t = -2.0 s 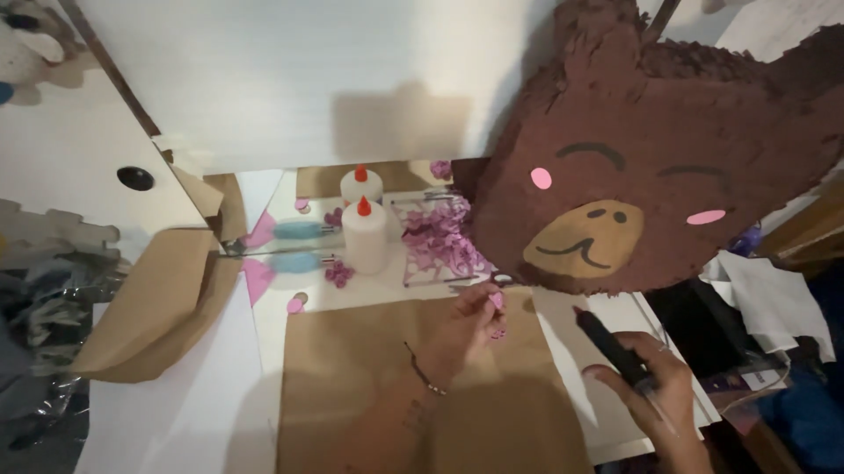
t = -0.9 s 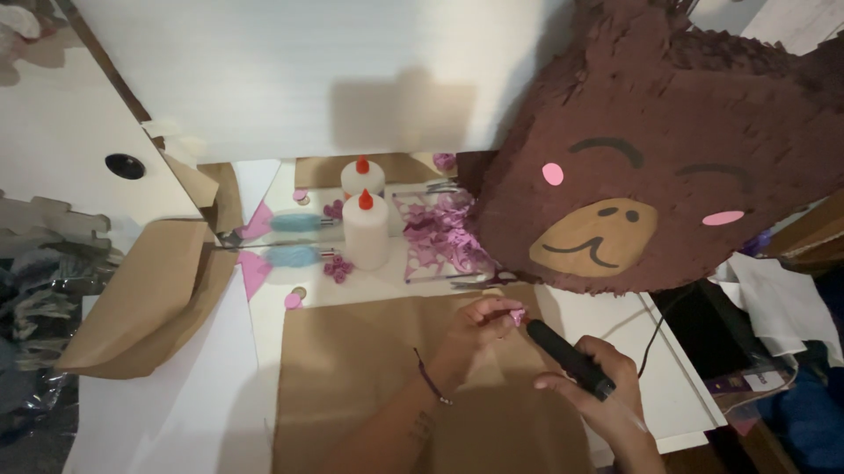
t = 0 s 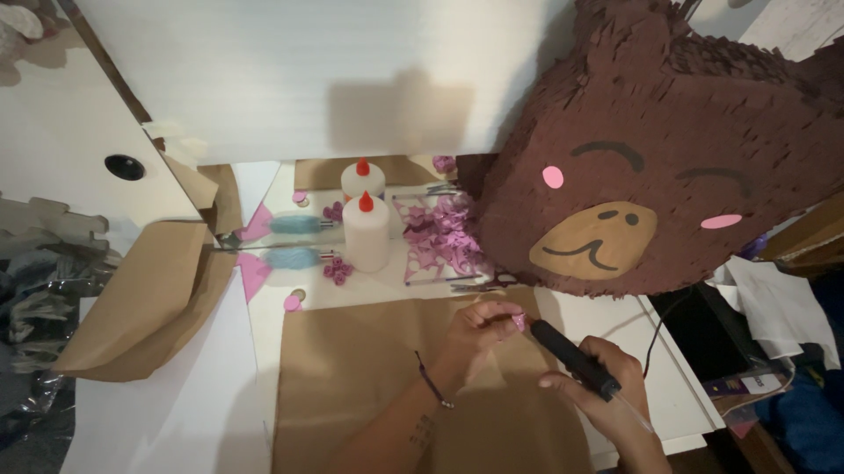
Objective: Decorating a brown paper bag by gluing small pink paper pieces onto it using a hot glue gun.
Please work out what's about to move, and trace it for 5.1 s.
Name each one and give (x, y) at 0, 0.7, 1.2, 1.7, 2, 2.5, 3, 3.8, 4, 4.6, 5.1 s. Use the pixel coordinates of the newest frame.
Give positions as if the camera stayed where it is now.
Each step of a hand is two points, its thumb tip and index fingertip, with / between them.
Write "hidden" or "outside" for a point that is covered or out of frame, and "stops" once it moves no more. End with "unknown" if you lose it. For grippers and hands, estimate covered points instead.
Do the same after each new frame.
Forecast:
black hot glue gun: (575, 359) (578, 356) (580, 359) (575, 366) (580, 362) (591, 364) (583, 364) (615, 349) (595, 353) (609, 373) (609, 373)
small pink paper flower: (520, 321) (521, 322) (521, 321) (519, 318) (520, 319) (518, 315) (517, 315) (514, 314) (516, 314) (511, 312) (474, 283)
left hand: (519, 324)/(523, 311) (520, 326)/(523, 312) (519, 323)/(523, 312) (522, 318)/(522, 312) (520, 321)/(522, 310) (515, 318)/(519, 308) (518, 320)/(522, 307) (514, 317)/(516, 305) (514, 316)/(516, 305) (510, 317)/(512, 304) (474, 286)/(470, 274)
right hand: (540, 376)/(592, 381) (544, 376)/(592, 377) (546, 375)/(595, 379) (542, 384)/(586, 384) (547, 379)/(590, 380) (553, 381)/(605, 377) (549, 380)/(594, 372) (600, 366)/(628, 349) (599, 380)/(606, 346) (571, 371)/(569, 360) (645, 394)/(622, 379)

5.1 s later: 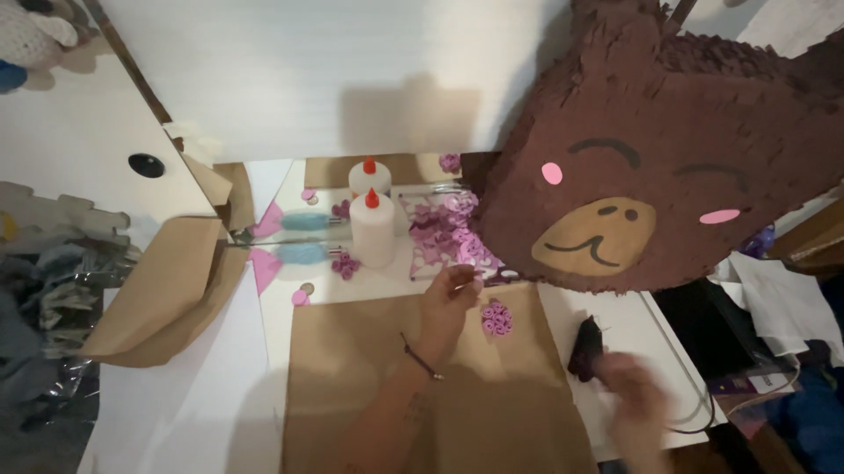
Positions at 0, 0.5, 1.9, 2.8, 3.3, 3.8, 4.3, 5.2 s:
flat brown paper bag: (431, 391) (431, 391) (431, 391) (431, 391) (431, 391) (431, 391) (431, 391) (412, 403)
left hand: (477, 282)/(473, 270) (468, 308)/(466, 293) (472, 325)/(478, 322) (472, 326)/(465, 305) (466, 325)/(470, 296) (456, 331)/(467, 295) (463, 312)/(464, 292) (437, 320)/(438, 307)
right hand: (646, 390)/(624, 375) (525, 375)/(527, 382) (520, 381)/(525, 388) (477, 326)/(475, 322) (518, 311)/(514, 300) (511, 332)/(505, 318) (511, 332)/(508, 318) (518, 350)/(510, 333)

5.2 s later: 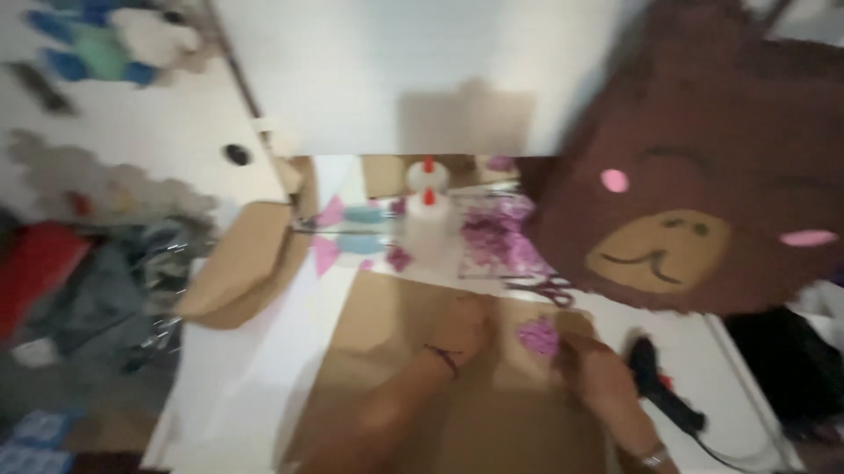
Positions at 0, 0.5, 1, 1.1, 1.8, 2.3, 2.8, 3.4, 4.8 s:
black hot glue gun: (654, 383) (654, 383) (644, 371) (642, 370) (611, 372) (607, 369) stops
left hand: (485, 316)/(487, 304) (407, 266)/(397, 259) (459, 270)/(465, 254) (498, 297)/(507, 277) (547, 335)/(551, 324) (548, 337)/(555, 326) (552, 337)/(555, 325) (555, 340)/(553, 327) (558, 340)/(557, 330)
right hand: (566, 355)/(559, 338) (579, 362)/(570, 337) (650, 405)/(661, 368) (644, 398)/(661, 369) (585, 386)/(617, 384) (579, 382)/(620, 388) (581, 383)/(621, 388) (586, 381)/(627, 385) (584, 376)/(628, 381)

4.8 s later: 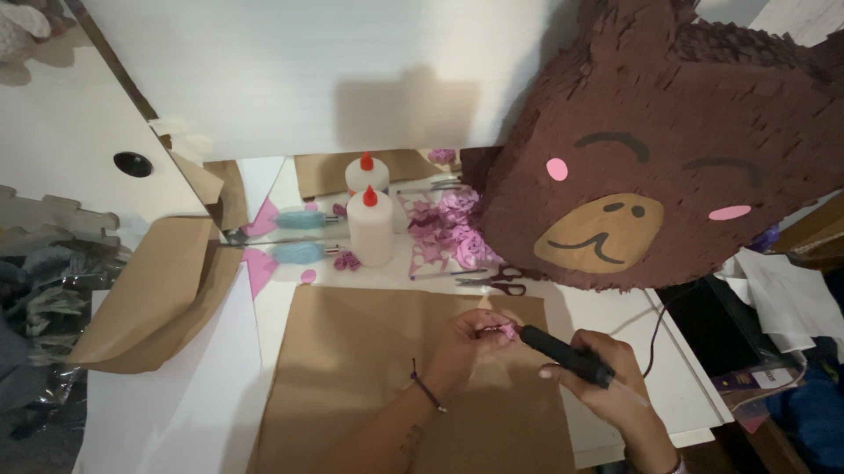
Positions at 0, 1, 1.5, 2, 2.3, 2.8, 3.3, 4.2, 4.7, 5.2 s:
black hot glue gun: (566, 355) (584, 355) (584, 358) (596, 368) stops
small pink paper flower: (506, 330) (493, 308) (473, 303) (472, 327) hidden hidden hidden hidden hidden hidden
left hand: (513, 337)/(511, 327) (492, 315)/(494, 303) (474, 310)/(478, 299) (474, 338)/(482, 320) (474, 338)/(487, 322) (473, 337)/(477, 332) (480, 339)/(471, 332) (475, 339)/(470, 336) (472, 340)/(463, 336) (460, 337)/(460, 321)
right hand: (541, 370)/(582, 368) (586, 372)/(589, 336) (599, 390)/(591, 336) (516, 362)/(512, 344) (498, 352)/(499, 336) (498, 342)/(490, 319) (495, 340)/(487, 328) (496, 341)/(485, 330) (505, 345)/(489, 334) (506, 344)/(494, 335)

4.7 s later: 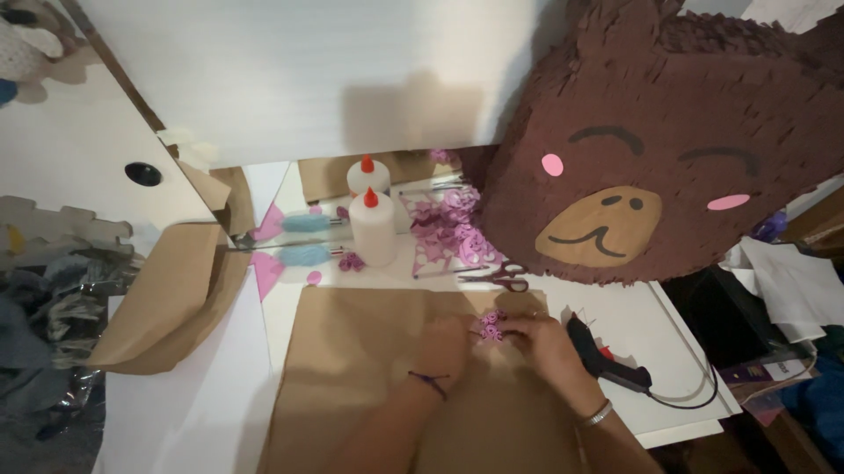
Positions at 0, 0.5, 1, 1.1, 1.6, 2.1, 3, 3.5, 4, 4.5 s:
black hot glue gun: (596, 357) (596, 357) (596, 357) (596, 357) (596, 357) (596, 357) (586, 352) (599, 341) (568, 348) (566, 348)
small pink paper flower: hidden hidden hidden hidden hidden hidden hidden (441, 271) (507, 322) (509, 321)
left hand: (476, 334)/(467, 331) (463, 333)/(463, 317) (479, 331)/(477, 324) (478, 331)/(478, 326) (469, 330)/(473, 318) (474, 320)/(473, 310) (341, 266)/(348, 259) (447, 276)/(449, 268) (502, 320)/(512, 323) (506, 324)/(510, 314)
right hand: (508, 339)/(491, 328) (508, 337)/(496, 329) (488, 338)/(479, 333) (491, 339)/(483, 330) (513, 338)/(509, 315) (531, 343)/(514, 316) (589, 372)/(593, 337) (600, 366)/(602, 329) (545, 379)/(563, 346) (536, 372)/(583, 362)

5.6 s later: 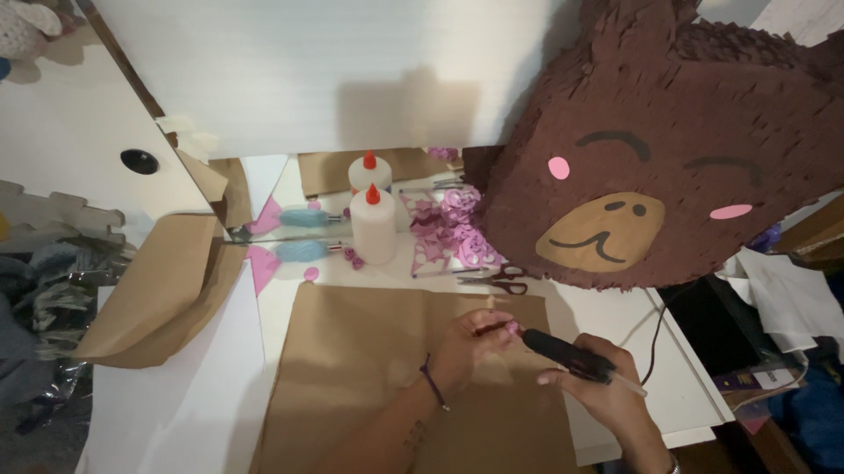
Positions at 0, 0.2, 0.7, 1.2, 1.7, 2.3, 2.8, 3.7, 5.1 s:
black hot glue gun: (568, 355) (573, 355) (574, 356) (577, 357) (571, 357) (578, 353) (574, 353) (611, 335) (606, 362)
left hand: (512, 332)/(513, 320) (513, 331)/(512, 320) (513, 330)/(518, 323) (514, 333)/(521, 325) (510, 332)/(515, 324) (514, 333)/(519, 321) (513, 332)/(519, 321) (513, 330)/(516, 324) (496, 324)/(497, 308)
right hand: (539, 376)/(582, 373) (542, 374)/(587, 371) (542, 375)/(589, 374) (543, 374)/(589, 374) (537, 379)/(588, 374) (545, 372)/(591, 370) (543, 373)/(592, 370) (574, 359)/(618, 333) (500, 330)/(511, 315)

